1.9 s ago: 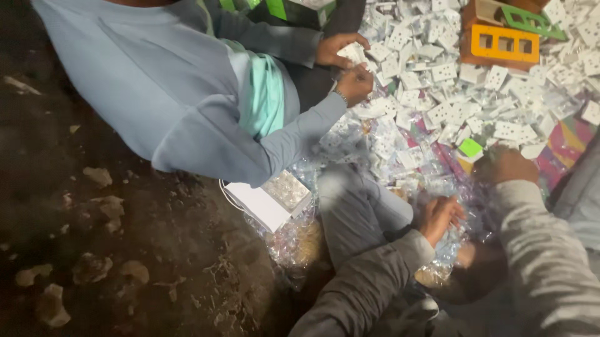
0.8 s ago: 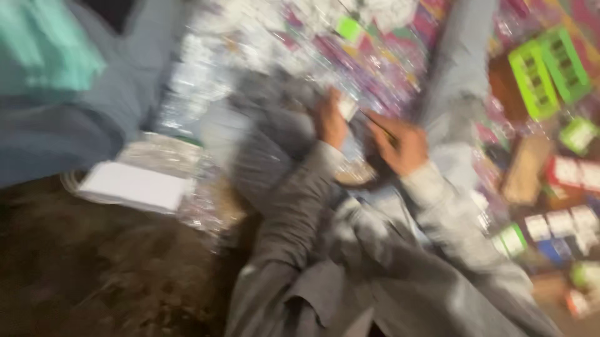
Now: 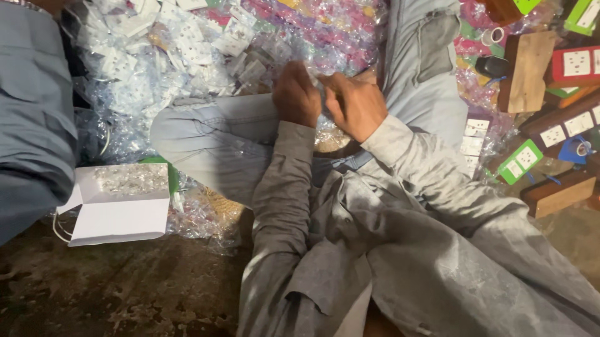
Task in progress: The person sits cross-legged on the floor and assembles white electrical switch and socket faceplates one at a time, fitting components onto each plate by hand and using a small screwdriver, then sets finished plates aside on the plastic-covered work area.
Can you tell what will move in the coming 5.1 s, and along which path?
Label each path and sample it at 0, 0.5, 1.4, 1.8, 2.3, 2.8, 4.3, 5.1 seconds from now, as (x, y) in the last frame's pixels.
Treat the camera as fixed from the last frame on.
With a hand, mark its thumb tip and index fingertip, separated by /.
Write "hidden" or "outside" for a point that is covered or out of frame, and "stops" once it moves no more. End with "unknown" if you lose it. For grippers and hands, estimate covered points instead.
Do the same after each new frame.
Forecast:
small yellow-handled screwdriver: (334, 91) (328, 90) (342, 75) (337, 66) (337, 66) (337, 65) (357, 73) hidden
white socket plate: (312, 77) (307, 75) (317, 77) (318, 78) (320, 65) (317, 74) hidden hidden
left hand: (298, 65)/(302, 67) (288, 66)/(298, 66) (302, 67)/(311, 68) (297, 63)/(313, 70) (333, 60)/(328, 57) (307, 36)/(311, 40) (286, 52)/(288, 58) (281, 54)/(274, 54)
right hand: (328, 92)/(324, 81) (316, 89)/(333, 73) (323, 78)/(327, 64) (330, 69)/(328, 80) (339, 66)/(336, 68) (331, 72)/(331, 73) (341, 79)/(341, 74) (358, 65)/(364, 60)

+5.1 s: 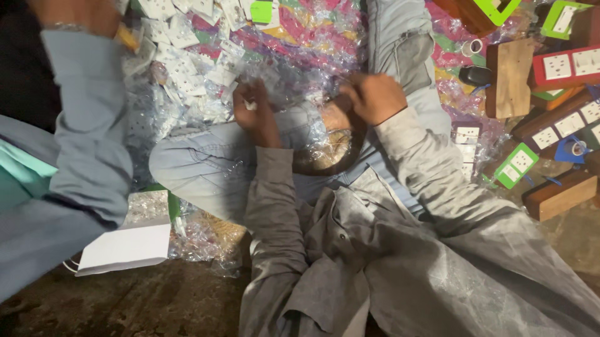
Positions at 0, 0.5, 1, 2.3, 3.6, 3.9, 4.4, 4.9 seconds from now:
small yellow-handled screwdriver: hidden hidden outside hidden hidden hidden (327, 84) (304, 112)
white socket plate: hidden hidden hidden hidden hidden outside (271, 75) (278, 93)
left hand: (268, 82)/(262, 82) (309, 91)/(302, 108) (301, 82)/(300, 81) (287, 75)/(296, 59) (262, 84)/(276, 85) (266, 82)/(265, 79) (265, 80)/(259, 69) (261, 84)/(266, 83)
right hand: (342, 87)/(348, 81) (316, 14)/(315, 4) outside (239, 133)/(231, 129) unknown

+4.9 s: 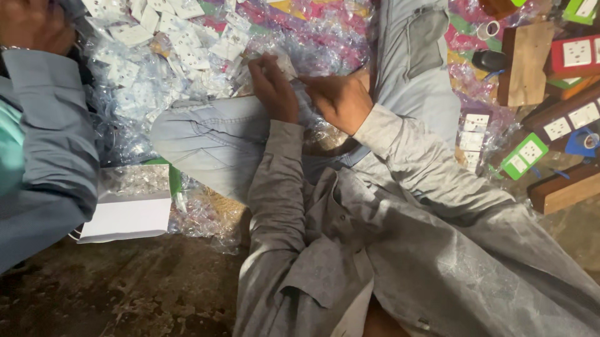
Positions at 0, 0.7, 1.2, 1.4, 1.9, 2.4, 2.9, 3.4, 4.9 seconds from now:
small yellow-handled screwdriver: (310, 86) (313, 77) (323, 60) (327, 53) (324, 73) (328, 67) (311, 82) hidden hidden
white socket plate: (285, 68) (295, 68) (290, 77) (293, 75) (306, 77) (304, 78) (300, 88) (306, 87) (299, 87)
left hand: (267, 58)/(273, 58) (277, 61)/(284, 69) (285, 65)/(289, 62) (279, 62)/(287, 73) (296, 66)/(297, 78) (298, 63)/(297, 66) (283, 58)/(299, 77) (295, 62)/(303, 74) (279, 64)/(299, 76)
right hand: (313, 92)/(301, 76) (308, 81)/(320, 69) (322, 65)/(327, 51) (313, 71)/(321, 61) (314, 77)/(311, 64) (313, 76)/(312, 61) (316, 91)/(312, 79) (322, 95)/(311, 77) (314, 94)/(308, 78)

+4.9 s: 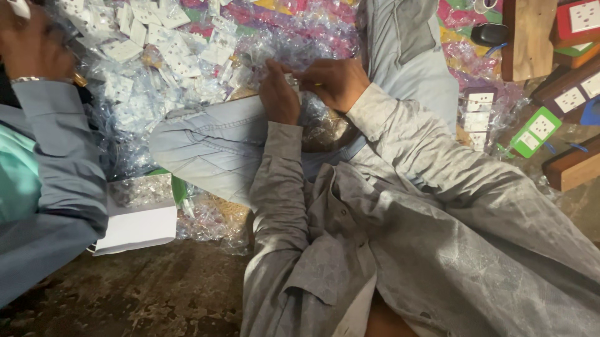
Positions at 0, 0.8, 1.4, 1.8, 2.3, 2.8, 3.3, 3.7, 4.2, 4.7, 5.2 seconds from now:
small yellow-handled screwdriver: hidden hidden hidden (310, 64) (315, 59) hidden hidden hidden hidden (324, 68) (326, 54)
white socket plate: (292, 84) (299, 93) (298, 103) (282, 73) (284, 80) (285, 78) (298, 76) (302, 61) (301, 68) (300, 76) (293, 73)
left hand: (269, 63)/(291, 73) (296, 71)/(291, 55) (275, 59)/(300, 76) (257, 65)/(276, 57) (257, 60)/(285, 64) (261, 58)/(287, 64) (280, 57)/(297, 63) (287, 43)/(289, 33) (280, 35)/(290, 33) (276, 49)/(296, 61) (266, 52)/(288, 66)
right hand: (305, 90)/(298, 75) (310, 93)/(302, 74) (306, 82)/(305, 74) (301, 78)/(300, 73) (309, 68)/(312, 63) (298, 82)/(296, 69) (312, 72)/(305, 61) (278, 119)/(271, 110) (249, 95)/(246, 80) (309, 76)/(308, 68) (309, 62)/(310, 62)

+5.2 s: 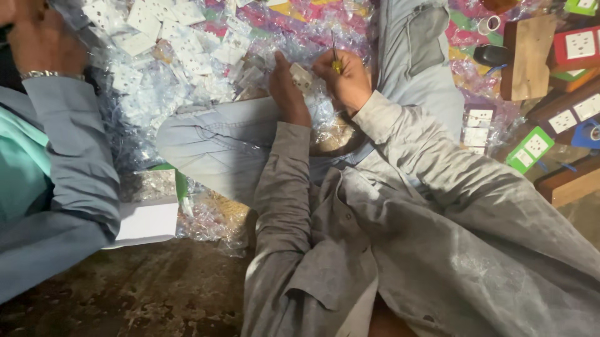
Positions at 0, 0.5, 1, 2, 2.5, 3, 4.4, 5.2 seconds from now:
small yellow-handled screwdriver: (336, 63) (329, 65) (322, 67) (323, 57) (352, 43) (371, 30) (340, 46) (333, 50)
white socket plate: (301, 79) (290, 79) (286, 80) (286, 82) (283, 83) (277, 82) (301, 57) (302, 56)
left hand: (277, 56)/(297, 72) (261, 64)/(282, 72) (257, 70)/(261, 58) (267, 63)/(276, 50) (269, 60)/(284, 54) (253, 62)/(274, 57) (285, 59)/(283, 53) (288, 60)/(285, 54)
right hand: (319, 69)/(320, 69) (313, 69)/(312, 68) (306, 82)/(305, 65) (307, 72)/(312, 68) (331, 45)/(333, 44) (342, 33)/(355, 7) (319, 47)/(313, 41) (313, 55)/(319, 47)

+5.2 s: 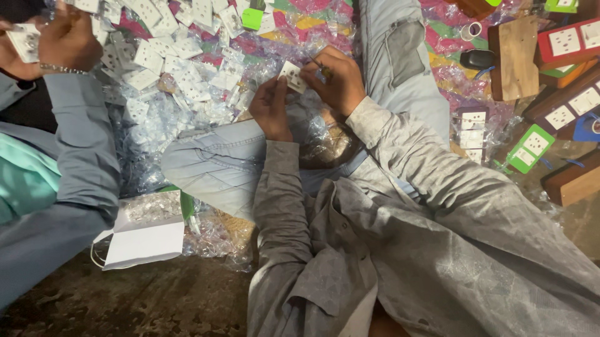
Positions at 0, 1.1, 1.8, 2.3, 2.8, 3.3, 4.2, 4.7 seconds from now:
small yellow-handled screwdriver: (321, 69) hidden hidden hidden hidden hidden (307, 106) (319, 118)
white socket plate: hidden hidden hidden (279, 52) (279, 95) (292, 96) (289, 95) (296, 109)
left hand: (282, 81)/(279, 76) (259, 79)/(274, 79) (265, 81)/(279, 83) (278, 79)/(269, 71) (257, 78)/(285, 85) (270, 81)/(286, 97) (267, 84)/(289, 85) (301, 94)/(304, 101)
right hand: (302, 75)/(307, 67) outside outside (296, 49)/(294, 41) (317, 104)/(303, 89) (310, 106)/(306, 96) (301, 110)/(313, 106) (311, 121)/(312, 114)

